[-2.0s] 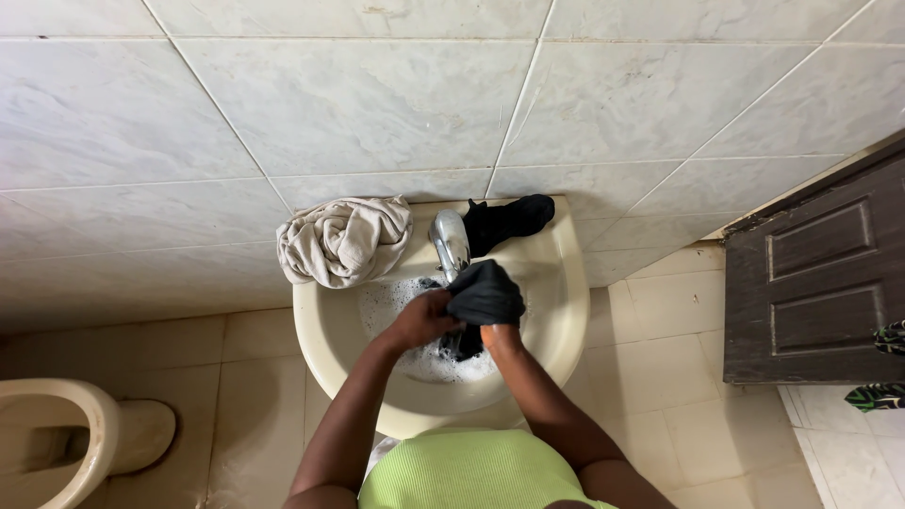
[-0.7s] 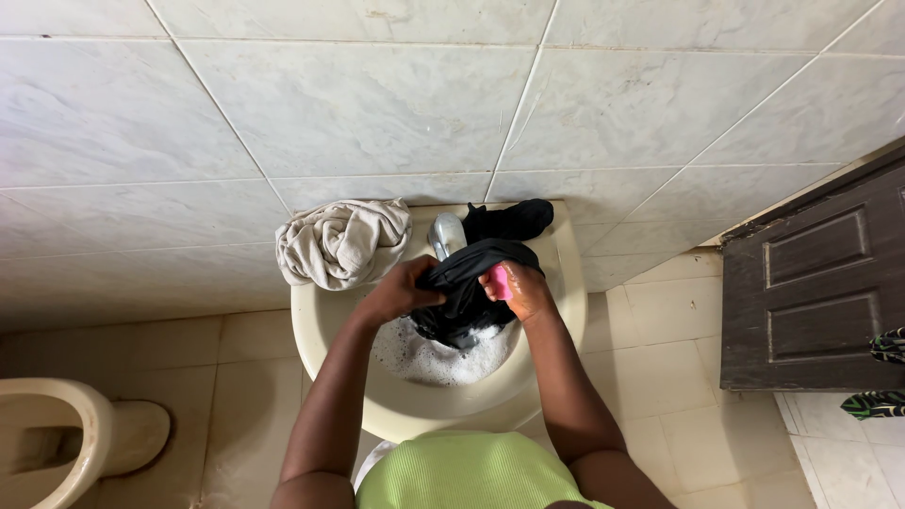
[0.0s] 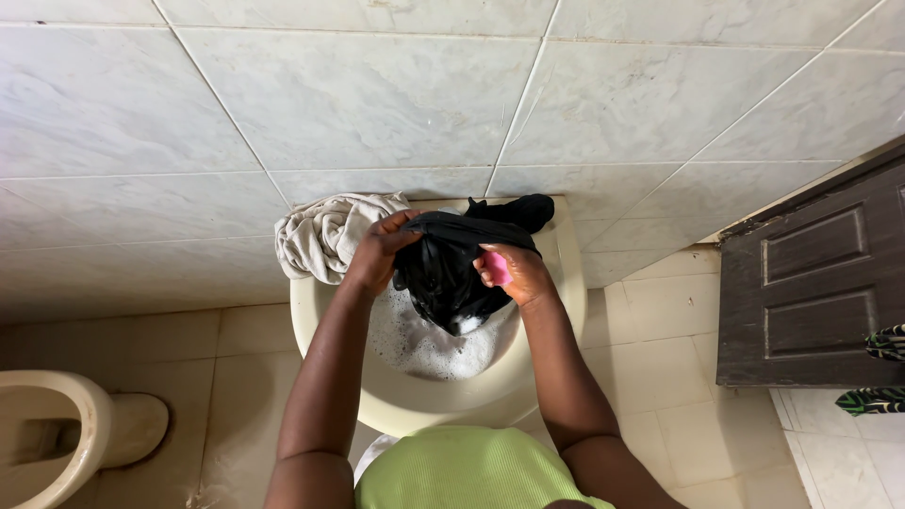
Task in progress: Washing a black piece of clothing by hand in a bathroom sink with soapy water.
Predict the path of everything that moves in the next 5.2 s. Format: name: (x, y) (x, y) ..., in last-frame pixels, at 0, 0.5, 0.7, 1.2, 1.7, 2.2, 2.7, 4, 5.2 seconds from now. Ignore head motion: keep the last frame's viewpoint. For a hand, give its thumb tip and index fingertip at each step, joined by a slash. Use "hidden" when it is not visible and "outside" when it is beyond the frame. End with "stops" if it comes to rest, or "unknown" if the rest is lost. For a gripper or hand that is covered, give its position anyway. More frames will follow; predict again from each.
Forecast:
black garment: (451, 269) (444, 262) (442, 260) (433, 288) (435, 296) (445, 289) (438, 300) (429, 323) (446, 292)
pink soap bar: (496, 267) (495, 263) (495, 264) (484, 275) (483, 282) (481, 289) hidden hidden hidden
left hand: (414, 234)/(427, 214) (407, 217)/(421, 190) (405, 216)/(416, 187) (435, 268)/(448, 251) (436, 268)/(440, 255) (432, 288)/(439, 277) (426, 257)/(431, 254) (428, 266)/(429, 280) (399, 242)/(405, 239)
right hand: (489, 240)/(484, 245) (492, 226)/(481, 234) (491, 224)/(484, 236) (469, 250)/(467, 259) (456, 265)/(447, 256) (470, 274)/(462, 254) (450, 288)/(444, 281) (431, 303)/(436, 301) (490, 261)/(492, 259)

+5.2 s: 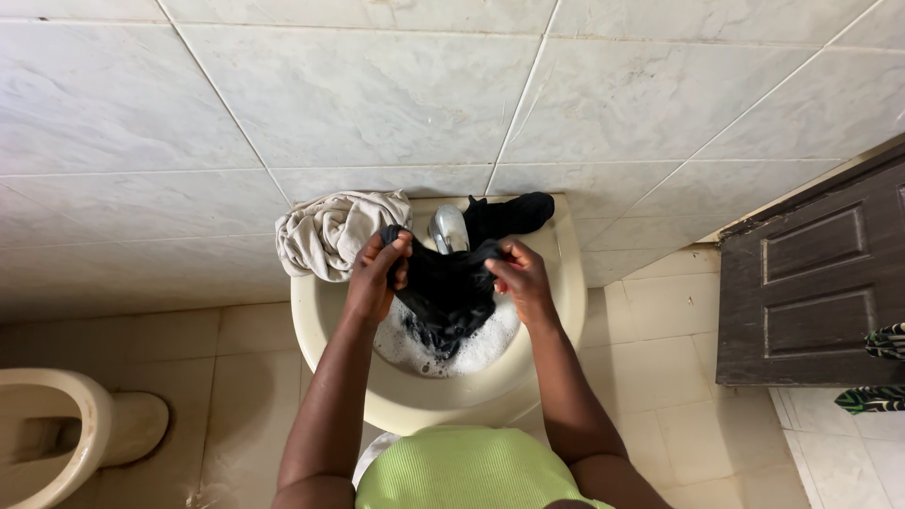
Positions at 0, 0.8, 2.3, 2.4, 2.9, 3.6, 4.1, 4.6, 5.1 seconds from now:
black garment: (447, 291) (440, 307) (453, 301) (453, 300) (443, 312) (445, 307) (443, 337) (440, 322) (449, 320)
pink soap bar: hidden (488, 306) (511, 292) (511, 291) (483, 313) hidden hidden hidden (488, 325)
left hand: (399, 241)/(405, 238) (437, 273)/(441, 254) (444, 281)/(445, 285) (442, 278)/(443, 282) (448, 282)/(451, 280) (441, 312)/(433, 291) (443, 336)/(431, 308) (416, 288)/(411, 292) (444, 304)/(451, 301)
right hand: (491, 260)/(493, 258) (478, 282)/(475, 282) (502, 267)/(499, 266) (501, 262)/(502, 265) (467, 297)/(463, 286) (456, 317)/(460, 293) (451, 309)/(452, 308) (475, 289)/(476, 282) (475, 293)/(474, 292)

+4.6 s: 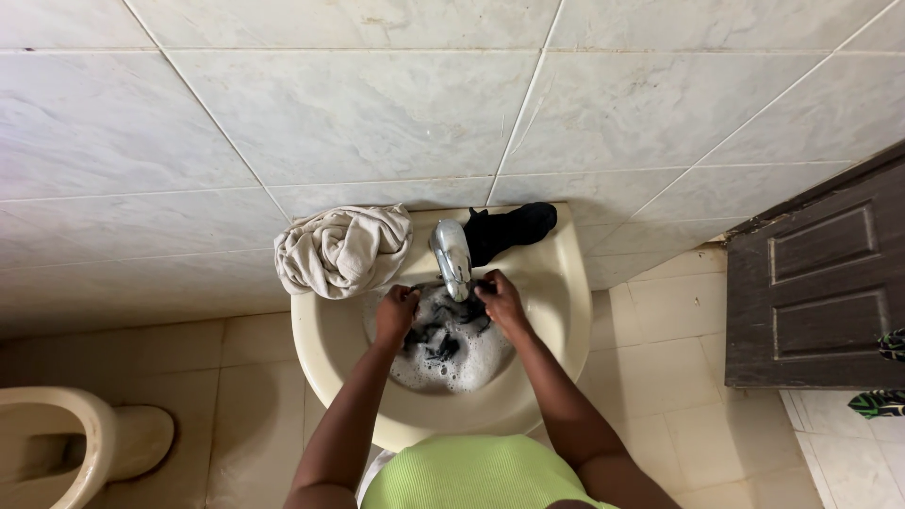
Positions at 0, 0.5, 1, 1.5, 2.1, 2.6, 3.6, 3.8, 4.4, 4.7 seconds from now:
black garment: (443, 325) (452, 324) (450, 325) (441, 345) (463, 329) (465, 334) (450, 348) (450, 357) (434, 344) (449, 345)
left hand: (418, 292)/(414, 296) (447, 307)/(454, 304) (431, 294)/(431, 296) (464, 320)/(454, 304) (441, 304)/(448, 315) (436, 302)/(451, 305) (446, 292)/(462, 304) (438, 306)/(452, 306) (437, 298)/(451, 294) (451, 301)/(463, 303)
right hand: (477, 292)/(479, 285) (478, 296)/(476, 295) (466, 305)/(471, 304) (471, 308)/(465, 308) (433, 343)/(437, 338) (431, 317)/(434, 312) (455, 297)/(451, 303) (433, 315)/(440, 315) (441, 302)/(439, 295) (464, 287)/(453, 295)

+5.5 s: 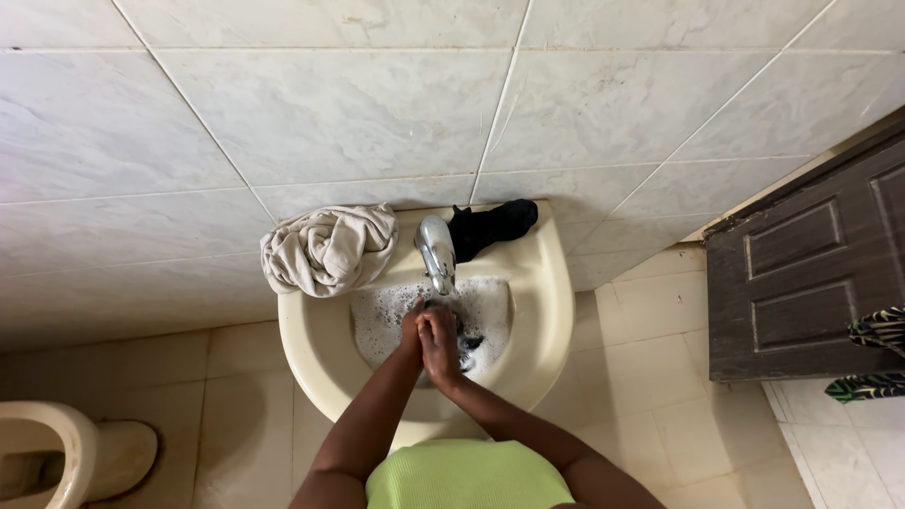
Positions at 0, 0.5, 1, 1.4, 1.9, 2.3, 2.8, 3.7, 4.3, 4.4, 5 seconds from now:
black garment: (455, 339) (453, 332) (442, 334) (436, 352) (435, 346) (436, 352) (445, 349) (438, 336) (441, 320) (448, 331) (428, 355)
left hand: (420, 295)/(434, 305) (426, 299)/(437, 299) (433, 297)/(445, 317) (426, 309)/(442, 310) (436, 294)/(448, 295) (438, 297)/(452, 300) (453, 303)/(467, 314) (433, 297)/(447, 296) (437, 293)/(445, 298) (456, 300)/(465, 307) (429, 304)/(446, 307)
right hand: (421, 319)/(425, 319) (437, 301)/(432, 299) (464, 299)/(463, 291) (425, 304)/(430, 309) (440, 298)/(434, 297) (446, 293)/(444, 292) (459, 291)/(443, 301) (440, 308)/(435, 302) (453, 297)/(449, 295) (461, 293)/(448, 296) (424, 316)/(421, 309)

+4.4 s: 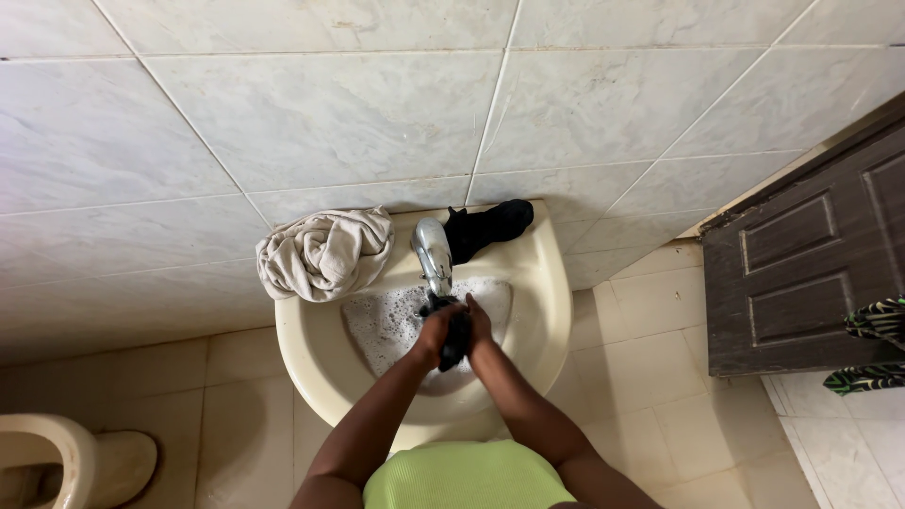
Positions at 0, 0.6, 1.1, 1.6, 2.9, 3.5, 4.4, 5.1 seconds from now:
black garment: (451, 334) (431, 358) (430, 361) (442, 351) (436, 345) (451, 338) (436, 353) (444, 344)
left hand: (459, 303)/(467, 310) (431, 308)/(448, 311) (432, 309)/(444, 311) (440, 304)/(454, 312) (428, 309)/(444, 307) (456, 308)/(460, 317) (428, 306)/(447, 309) (449, 308)/(461, 317)
right hand: (463, 296)/(450, 299) (426, 319)/(423, 312) (431, 304)/(428, 302) (450, 296)/(447, 301) (432, 307)/(433, 309) (456, 297)/(450, 303) (433, 303)/(436, 301) (458, 296)/(452, 305)

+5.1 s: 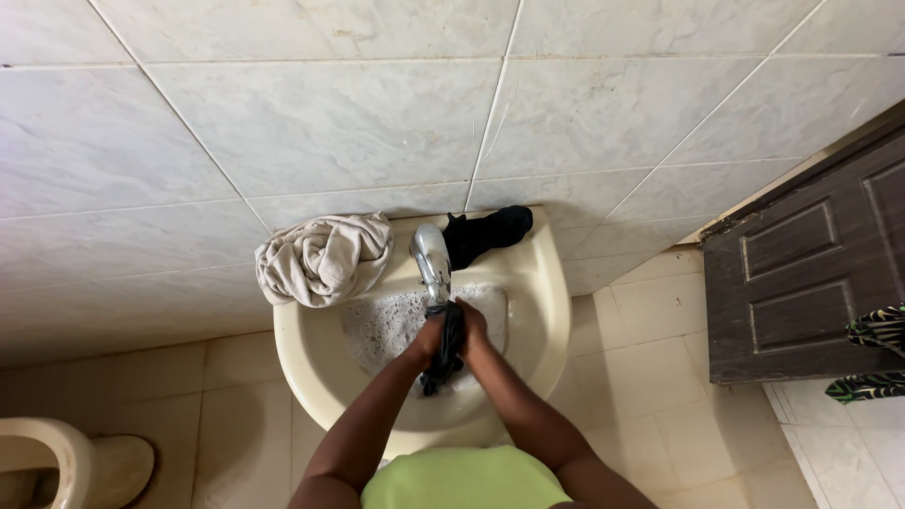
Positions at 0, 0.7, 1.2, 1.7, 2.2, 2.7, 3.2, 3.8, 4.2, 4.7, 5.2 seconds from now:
black garment: (445, 346) (436, 373) (441, 345) (436, 323) (424, 316) (426, 313) (430, 338) (451, 360) (434, 350) (427, 366) (427, 364)
left hand: (450, 311)/(462, 320) (435, 313)/(449, 313) (440, 308)/(449, 312) (456, 347)/(455, 346) (451, 353)/(444, 338) (436, 309)/(450, 312) (432, 313)/(440, 310) (449, 315)/(459, 318) (429, 301)/(445, 310) (427, 309)/(443, 302) (431, 309)/(445, 305)
right hand: (459, 298)/(453, 308) (427, 310)/(422, 308) (446, 299)/(440, 303) (459, 314)/(447, 295) (435, 335)/(433, 316) (417, 327)/(423, 325) (440, 311)/(436, 311) (452, 302)/(449, 305) (425, 321)/(426, 322) (418, 320)/(420, 315) (429, 313)/(430, 303)

